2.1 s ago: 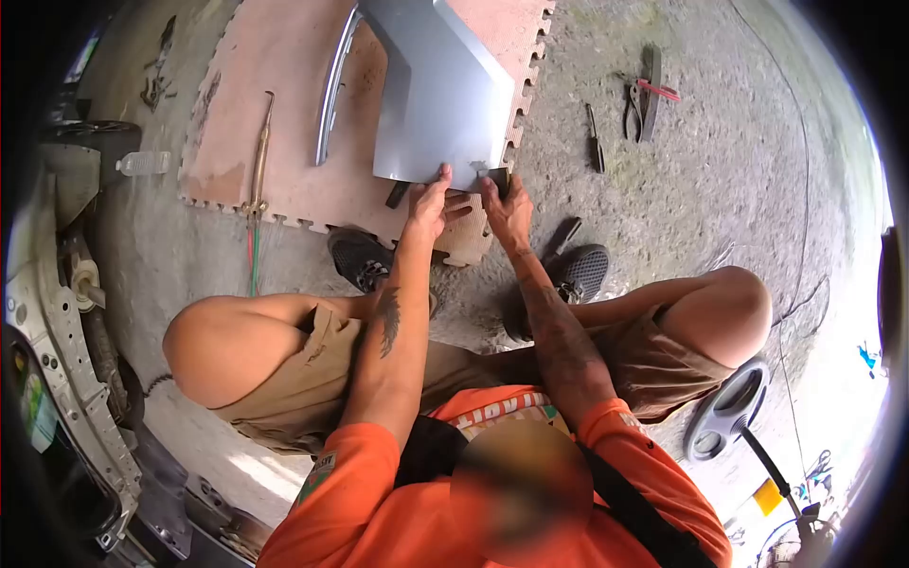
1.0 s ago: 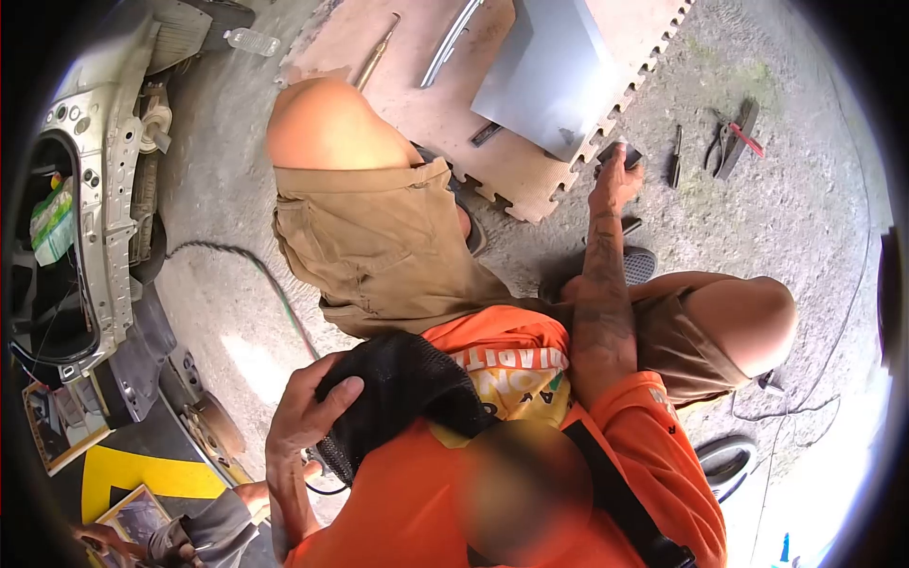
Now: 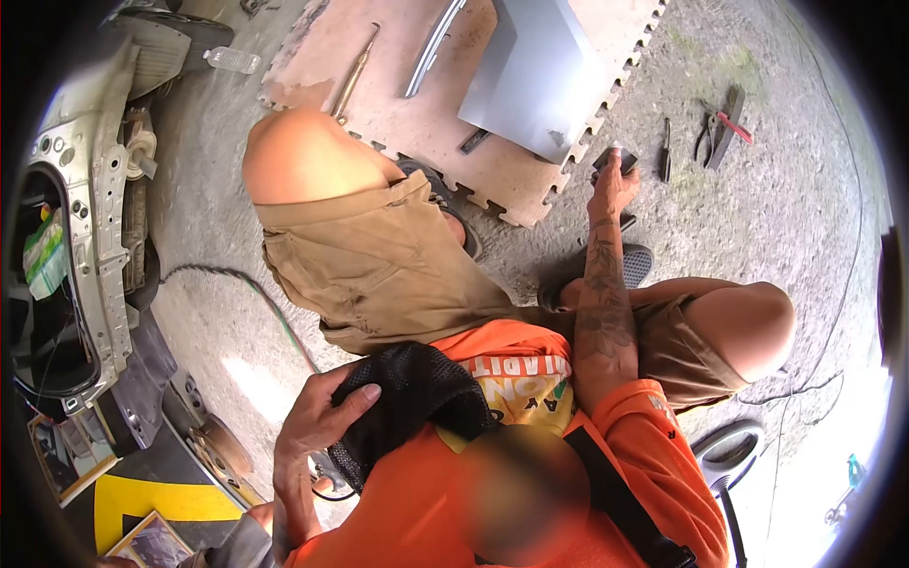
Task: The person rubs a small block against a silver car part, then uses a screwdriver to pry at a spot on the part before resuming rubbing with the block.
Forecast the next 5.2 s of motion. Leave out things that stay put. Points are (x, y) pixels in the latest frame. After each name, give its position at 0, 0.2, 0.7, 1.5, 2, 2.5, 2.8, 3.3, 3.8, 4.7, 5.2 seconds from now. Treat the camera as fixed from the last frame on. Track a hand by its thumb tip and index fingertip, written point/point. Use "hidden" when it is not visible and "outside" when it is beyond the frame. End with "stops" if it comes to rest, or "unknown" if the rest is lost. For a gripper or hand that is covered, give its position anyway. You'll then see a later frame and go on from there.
small dark sandpaper block: (615, 162) (606, 167) (603, 168) (578, 158) (573, 163) (577, 141) (582, 142) (572, 162) (574, 154) (578, 149) (580, 148)
left hand: (376, 390)/(384, 369) (399, 350)/(390, 295) (556, 172)/(555, 160) (534, 115)/(522, 129) (541, 126)/(528, 141) (538, 133)/(524, 142) (540, 131)/(527, 141) (536, 125)/(530, 132) (540, 128)/(538, 137) stops
right hand: (615, 149)/(612, 163) (606, 156)/(603, 165) (600, 160)/(605, 164) (576, 152)/(585, 162) (570, 153)/(576, 169) (572, 135)/(578, 146) (574, 134)/(579, 145) (567, 148)/(572, 159) (568, 144)/(571, 154) stops

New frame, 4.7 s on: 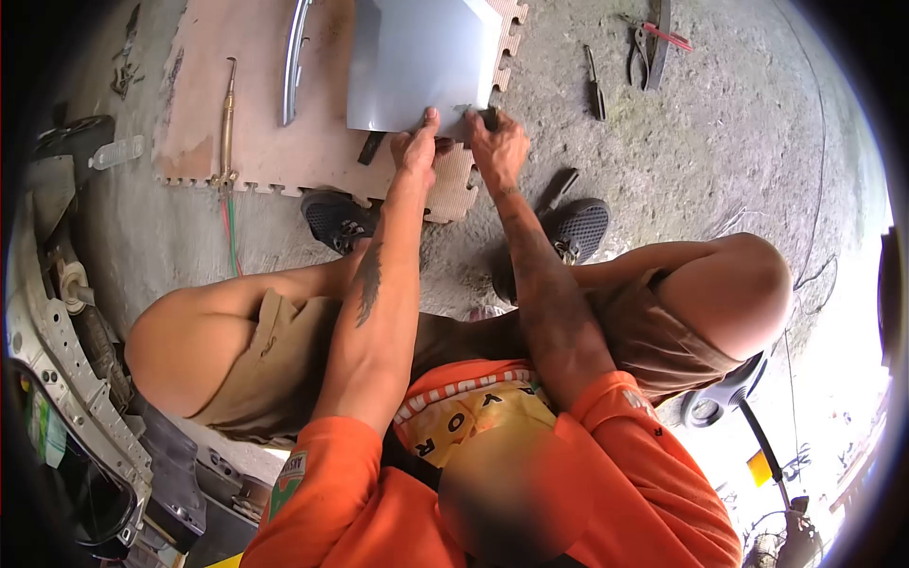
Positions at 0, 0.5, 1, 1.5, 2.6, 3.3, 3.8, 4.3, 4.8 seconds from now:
right hand: (475, 112)/(484, 121) (479, 113)/(488, 121) (472, 117)/(481, 126) (472, 120)/(480, 128) (471, 106)/(481, 112) (463, 113)/(476, 120) (456, 117)/(469, 123) (457, 117)/(470, 119) (463, 115)/(473, 120)

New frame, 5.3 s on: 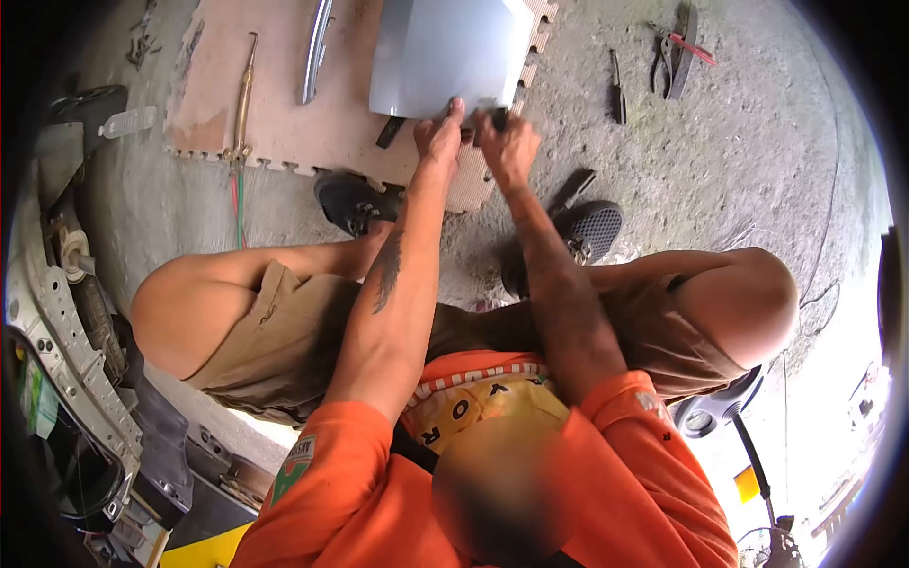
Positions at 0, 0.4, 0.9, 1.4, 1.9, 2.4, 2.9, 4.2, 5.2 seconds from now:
small dark sandpaper block: (497, 119) (495, 99) (500, 109) (505, 110) (500, 100) (506, 114) (559, 136) (549, 132) (560, 126)
silver car fender panel: (450, 43) (450, 40) (443, 7) (451, 29) (450, 31) outside stops
left hand: (458, 96)/(457, 113) (460, 97)/(458, 111) (458, 100)/(457, 109) (460, 101)/(458, 110) (462, 101)/(460, 116) (459, 99)/(461, 114) (250, 45)/(248, 27) (194, 285)/(181, 240) (197, 247)/(186, 225)
right hand: (481, 110)/(488, 118) (483, 98)/(494, 101) (481, 103)/(497, 105) (483, 101)/(502, 109) (484, 98)/(498, 107) (481, 106)/(495, 113) (548, 128)/(554, 133) (538, 127)/(546, 136) (540, 120)/(547, 123)

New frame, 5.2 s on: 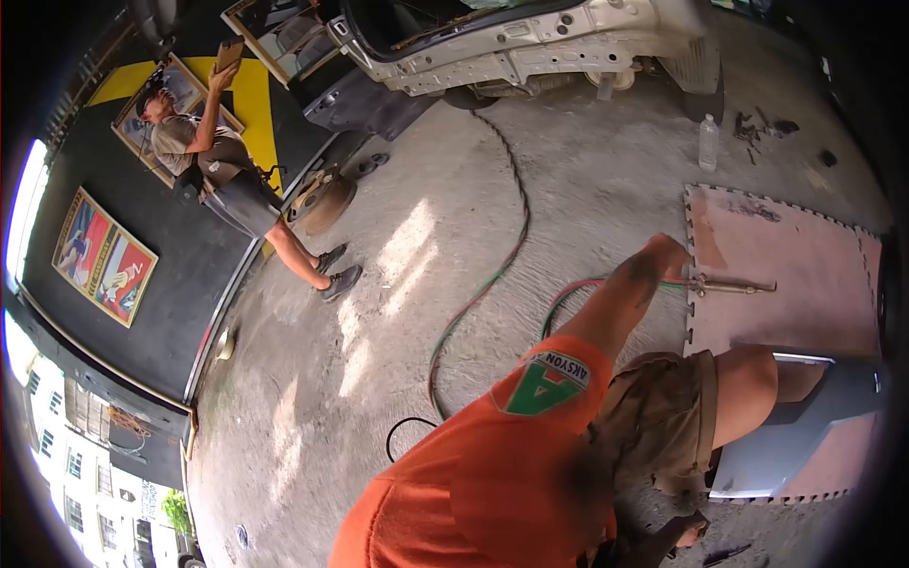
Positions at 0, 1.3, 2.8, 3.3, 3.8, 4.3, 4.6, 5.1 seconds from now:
small dark sandpaper block: (700, 527) (739, 503) (726, 499) (721, 500) (735, 493) (727, 494) (726, 490) (718, 495)
silver car fender panel: (788, 420) (788, 420) (777, 442) (776, 441) (776, 444) (770, 445) (768, 445) (761, 448)
left hand: (672, 273)/(684, 260) (746, 494)/(744, 493) (736, 470)/(726, 467) stops
right hand: (706, 513)/(700, 518) (720, 525)/(739, 519) (729, 498)/(727, 508) (724, 496)/(715, 504) (738, 490)/(731, 498) (731, 492)/(722, 500) (728, 489)/(722, 496) (721, 494)/(717, 499)

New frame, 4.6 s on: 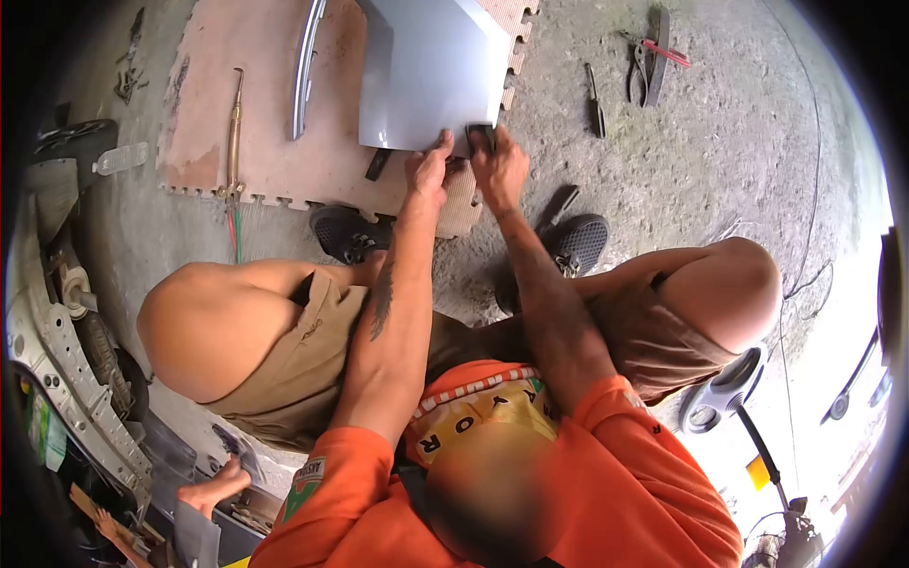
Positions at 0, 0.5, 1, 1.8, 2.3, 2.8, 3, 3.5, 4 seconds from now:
small dark sandpaper block: (480, 138) (485, 152) (491, 148) (481, 118) (475, 128) (475, 141) (478, 137) (509, 142) (505, 155)
right hand: (478, 136)/(489, 143) (484, 149)/(492, 152) (486, 149)/(493, 149) (476, 114)/(488, 125) (473, 125)/(483, 131) (474, 136)/(485, 146) (472, 133)/(484, 139) (506, 140)/(509, 142) (501, 154)/(505, 151)

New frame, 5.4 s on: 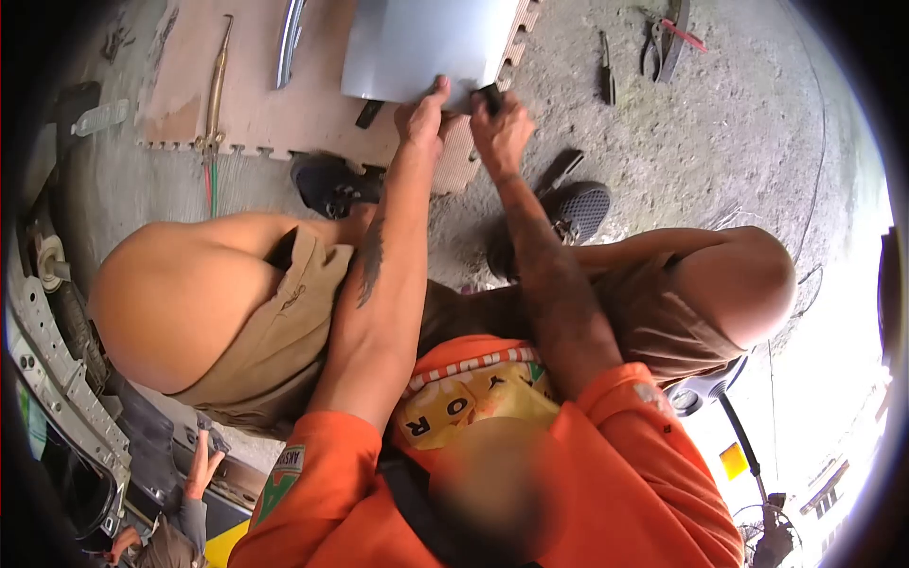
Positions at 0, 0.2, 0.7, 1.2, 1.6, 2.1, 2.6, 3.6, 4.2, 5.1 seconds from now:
small dark sandpaper block: (487, 98) (492, 86) (488, 91) (489, 91) (489, 86) (488, 88) (482, 84) (474, 85) (476, 75) (479, 77)
right hand: (481, 94)/(493, 102) (481, 88)/(495, 99) (478, 92)/(489, 100) (479, 92)/(488, 100) (480, 86)/(489, 95) (481, 84)/(491, 91) (475, 88)/(487, 95) (466, 84)/(480, 93) (468, 76)/(477, 83) (470, 83)/(480, 94)

